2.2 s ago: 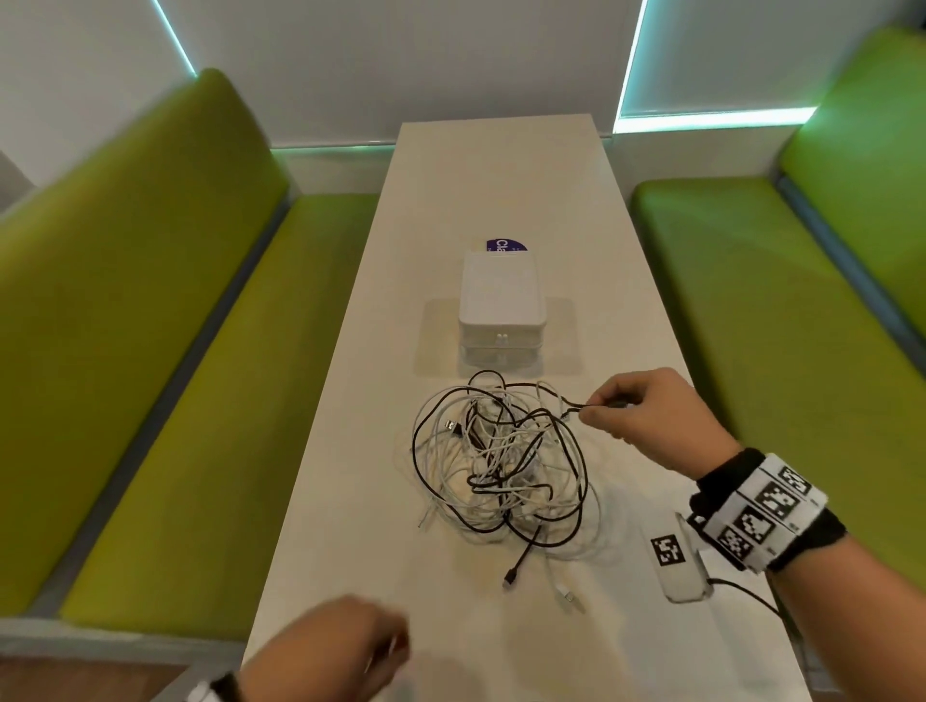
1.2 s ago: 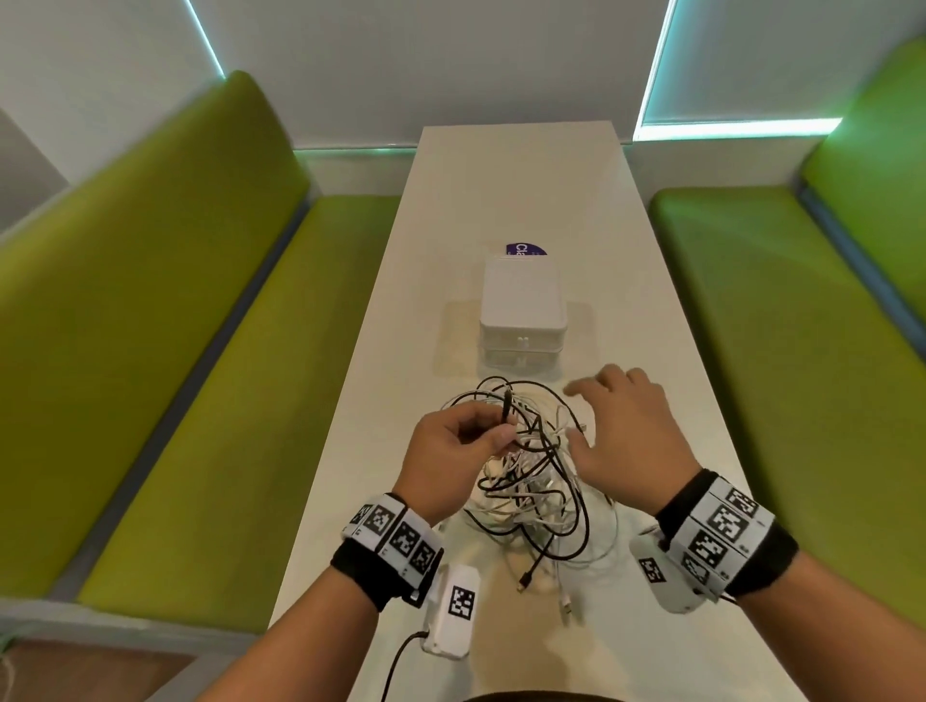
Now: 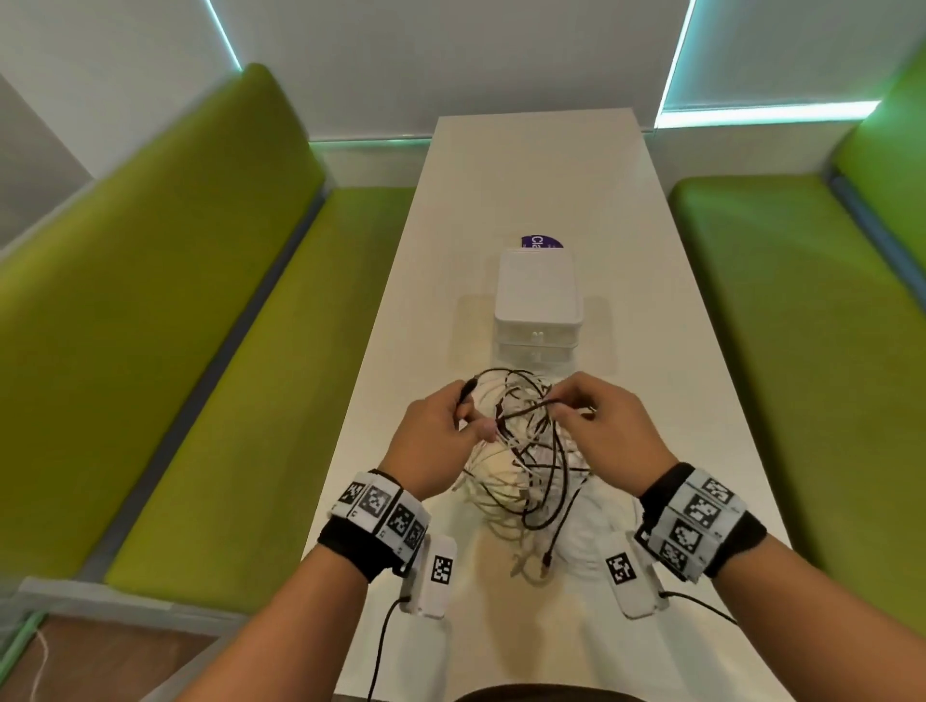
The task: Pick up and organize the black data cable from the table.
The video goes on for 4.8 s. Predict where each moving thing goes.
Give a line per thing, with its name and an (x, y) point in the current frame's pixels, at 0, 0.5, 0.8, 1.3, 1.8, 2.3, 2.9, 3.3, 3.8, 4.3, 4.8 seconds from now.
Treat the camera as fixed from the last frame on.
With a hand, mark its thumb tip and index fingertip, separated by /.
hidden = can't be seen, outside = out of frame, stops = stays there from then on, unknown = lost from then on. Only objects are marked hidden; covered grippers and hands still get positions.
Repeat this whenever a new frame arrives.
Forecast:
black data cable: (521, 417) (510, 422) (505, 414) (507, 423) (516, 430) (502, 430) (529, 432) (507, 416) (511, 432) (505, 430) (511, 423)
tangled bundle of white and black cables: (527, 463) (525, 476) (526, 476) (533, 473) (532, 481) (522, 484) (537, 490) (547, 481) (558, 476) (551, 487) (546, 466)
left hand: (492, 420)/(465, 421) (479, 405)/(465, 407) (482, 405)/(468, 411) (472, 425)/(467, 409) (512, 410)/(489, 413) (448, 422)/(456, 410) (515, 408)/(513, 413) (457, 410)/(464, 408) (491, 403)/(495, 404) (492, 399)/(480, 407) (487, 394)/(478, 401)
right hand: (550, 407)/(547, 405) (556, 434)/(560, 437) (527, 428)/(534, 428) (554, 408)/(545, 417) (539, 445)/(534, 439) (536, 421)/(531, 421) (523, 437)/(535, 433) (547, 419)/(554, 393) (559, 464)/(540, 454) (543, 437)/(528, 427) (583, 387)/(572, 384)

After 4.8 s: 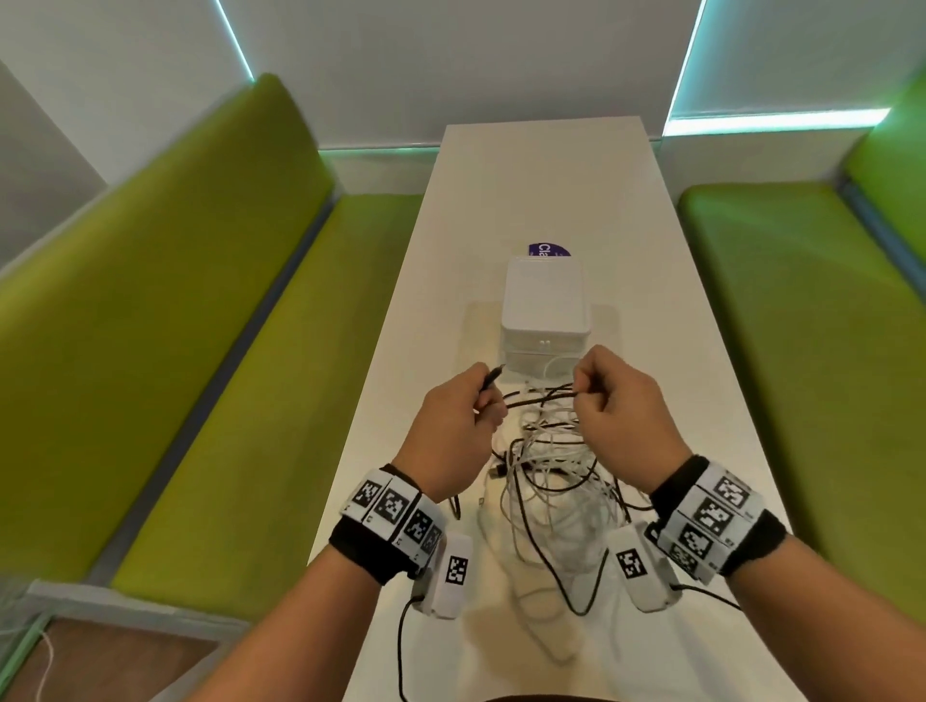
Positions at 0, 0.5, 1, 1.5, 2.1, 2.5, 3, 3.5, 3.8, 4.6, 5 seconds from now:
black data cable: (518, 434) (513, 447) (516, 470) (510, 475) (512, 431) (514, 442) (512, 442) (521, 437) (501, 426) (496, 451) (495, 455)
tangled bundle of white and black cables: (553, 478) (548, 483) (545, 499) (543, 497) (552, 468) (549, 483) (546, 486) (553, 476) (544, 466) (537, 475) (539, 480)
left hand: (494, 404)/(485, 411) (504, 415)/(496, 423) (533, 428)/(518, 425) (502, 433)/(502, 429) (493, 387)/(470, 386) (527, 417)/(505, 407) (534, 430)/(522, 423) (532, 425)/(507, 420) (494, 401)/(470, 406) (500, 424)/(498, 417) (500, 423)/(492, 419)
right hand: (590, 398)/(579, 395) (561, 405)/(557, 410) (544, 427)/(528, 424) (523, 484)/(537, 459) (546, 507)/(560, 511) (520, 455)/(540, 467) (545, 435)/(541, 439) (600, 451)/(552, 434) (571, 452)/(535, 437) (536, 459)/(554, 426) (545, 486)/(566, 465)

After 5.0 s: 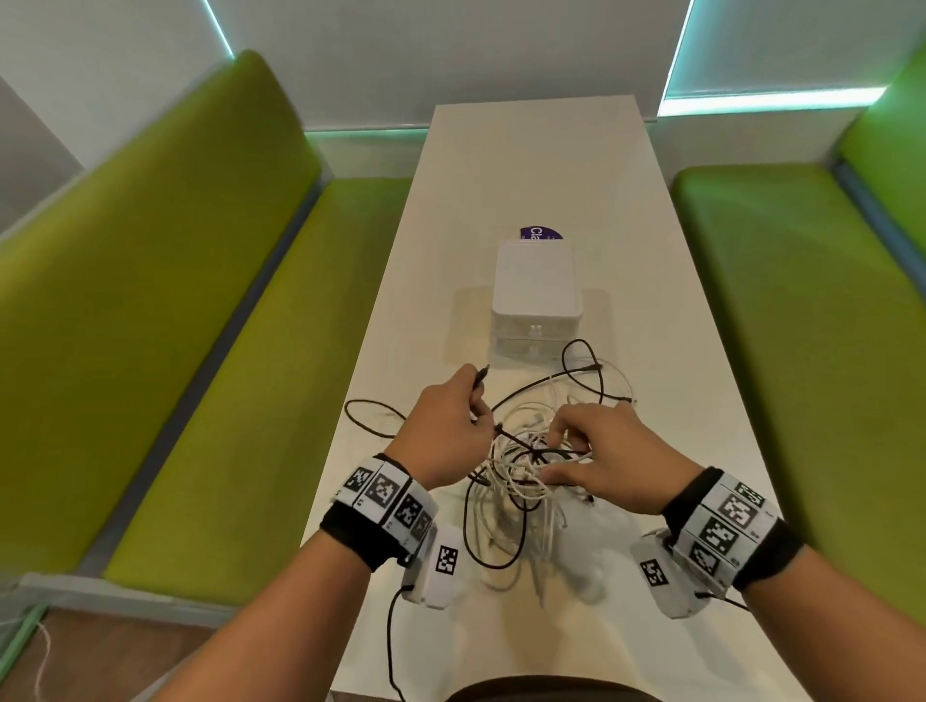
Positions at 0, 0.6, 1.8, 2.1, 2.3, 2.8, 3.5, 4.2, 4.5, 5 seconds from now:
black data cable: (485, 441) (474, 427) (458, 408) (436, 428) (454, 425) (460, 411) (447, 412) (421, 417) (434, 434) (344, 428)
tangled bundle of white and black cables: (530, 466) (530, 452) (548, 473) (542, 474) (548, 481) (546, 491) (541, 494) (539, 492) (543, 490) (550, 492)
left hand: (489, 409)/(481, 405) (486, 392)/(469, 393) (449, 386)/(431, 380) (517, 406)/(508, 409) (521, 409)/(497, 401) (465, 381)/(441, 386) (487, 386)/(484, 394) (507, 396)/(498, 399) (459, 355)/(417, 367) (289, 358)/(275, 345)
right hand: (535, 472)/(556, 450) (547, 462)/(550, 427) (547, 417)/(545, 421) (530, 414)/(523, 401) (530, 444)/(531, 435) (543, 426)/(553, 435) (523, 420)/(542, 434) (527, 396)/(513, 381) (546, 424)/(547, 436) (569, 404)/(568, 409)

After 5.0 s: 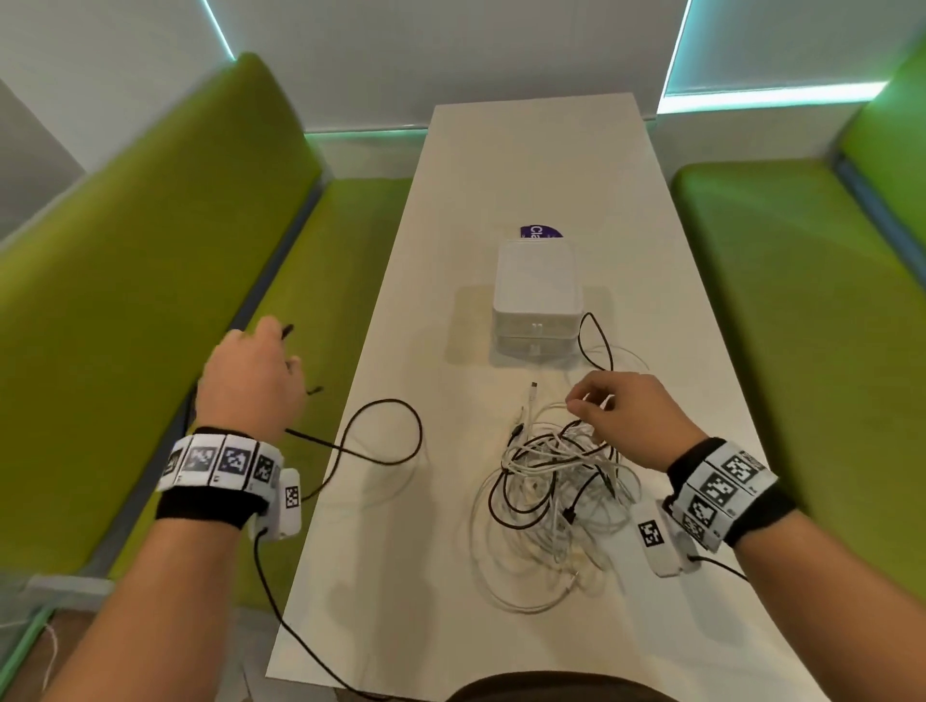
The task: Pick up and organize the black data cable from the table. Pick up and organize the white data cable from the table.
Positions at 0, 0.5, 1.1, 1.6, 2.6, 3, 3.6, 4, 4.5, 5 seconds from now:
black data cable: (347, 427) (351, 444) (343, 443) (335, 451) (340, 462) (336, 473) (338, 472) (331, 471) stops
white data cable: hidden (517, 452) (506, 435) (503, 425) (495, 429) (510, 429) (514, 424) (497, 398) (517, 421) (498, 387)
tangled bundle of white and black cables: (553, 489) (540, 494) (543, 495) (545, 507) stops
left hand: (292, 358)/(278, 346) (470, 434)/(449, 430) (395, 479)/(387, 431) (431, 371)/(442, 388) (462, 358)/(480, 363) (513, 429)/(496, 422) (515, 409)/(495, 407) (460, 397)/(466, 388) (517, 415)/(503, 413) (444, 385)/(450, 386)
right hand: (571, 402)/(570, 407) (511, 426)/(529, 440) (508, 444)/(515, 444) (489, 382)/(477, 387) (495, 460)/(491, 466) (520, 406)/(510, 402) (512, 405)/(515, 411) (529, 399)/(510, 396) (511, 402)/(525, 428) (535, 393)/(549, 421)

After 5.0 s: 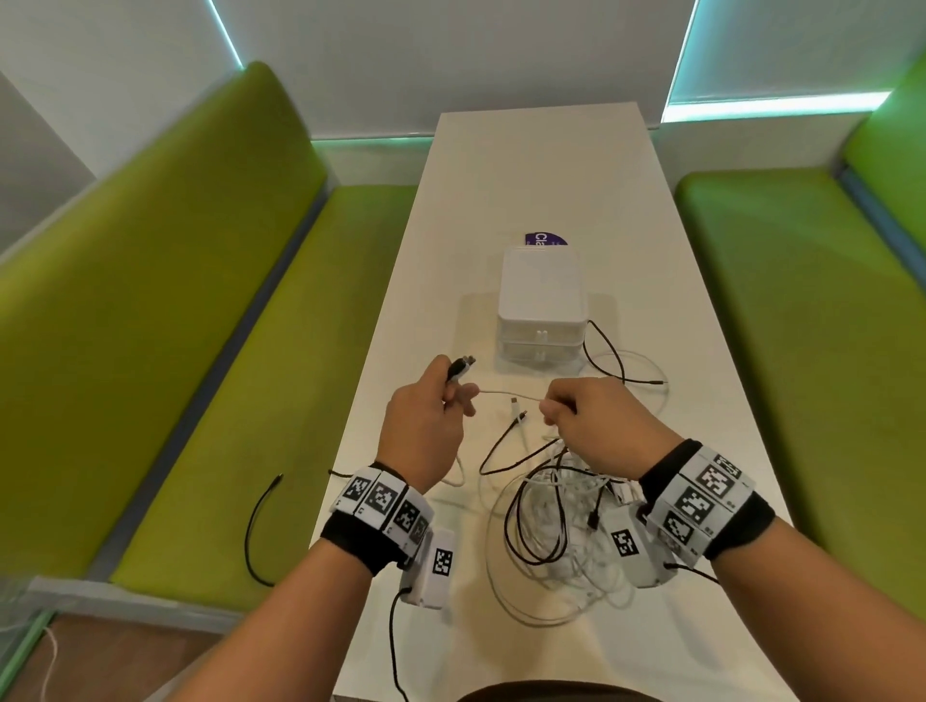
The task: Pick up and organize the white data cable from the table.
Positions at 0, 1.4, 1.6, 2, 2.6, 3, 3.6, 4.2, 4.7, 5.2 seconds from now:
black data cable: (337, 475) (339, 465) (342, 464) (337, 467) (340, 465) (339, 462) (341, 464) (326, 473) (317, 467) (320, 476)
white data cable: (503, 394) (504, 411) (524, 411) (518, 377) (539, 402) (556, 410) (559, 416) (492, 439) (462, 512) (457, 505)
tangled bundle of white and black cables: (553, 521) (553, 521) (553, 521) (563, 504) (558, 506) (566, 497) (566, 501) (555, 500) (566, 515) (562, 515)
left hand: (450, 391)/(456, 393) (473, 407)/(483, 381) (532, 407)/(514, 398) (483, 361)/(462, 369) (544, 411)/(525, 397) (550, 406)/(529, 386) (548, 433)/(540, 411) (496, 407)/(460, 395) (449, 382)/(433, 373) (462, 393)/(449, 380)
right hand: (541, 400)/(555, 429) (544, 415)/(538, 428) (534, 404)/(523, 398) (573, 420)/(555, 396) (546, 385)/(545, 385) (604, 379)/(566, 369) (613, 375)/(582, 376) (614, 387)/(597, 368) (528, 445)/(557, 451) (538, 483)/(533, 469)

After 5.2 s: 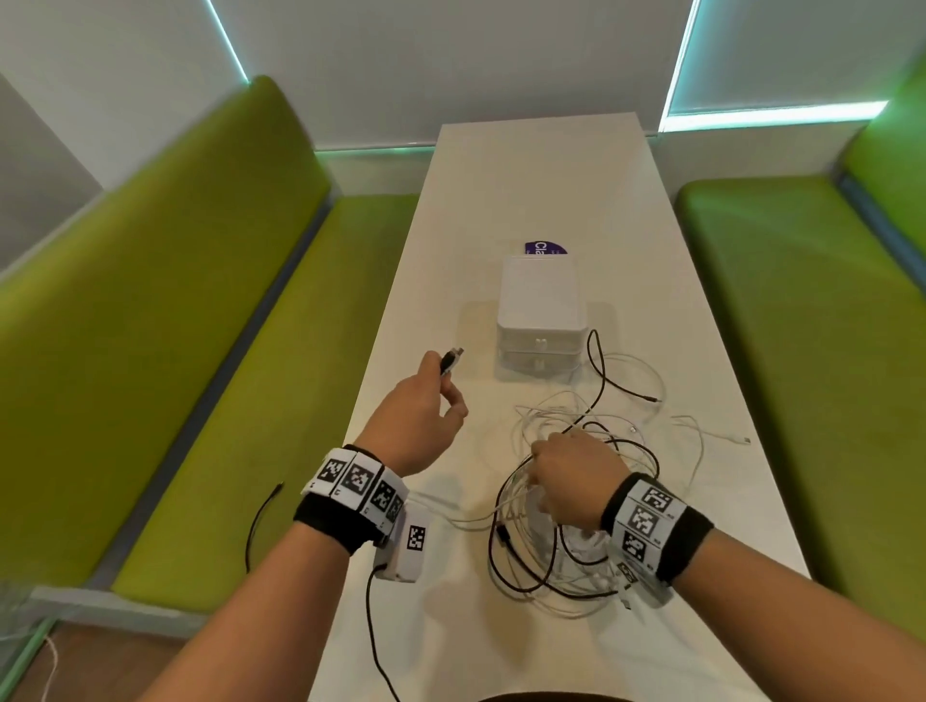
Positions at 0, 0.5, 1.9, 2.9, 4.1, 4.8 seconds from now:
black data cable: (318, 485) (332, 477) (326, 481) (333, 477) (297, 471) (327, 497)
white data cable: (456, 514) (508, 440) (485, 404) (489, 420) (275, 422) (355, 471)
left hand: (460, 402)/(447, 389) (510, 440)/(502, 438) (471, 388)/(456, 389) (508, 408)/(498, 397) (293, 393)/(285, 384) (459, 415)/(474, 434)
right hand: (537, 492)/(532, 478) (508, 427)/(529, 443) (556, 417)/(570, 423) (505, 398)/(510, 397) (579, 460)/(597, 435) (601, 460)/(586, 460)

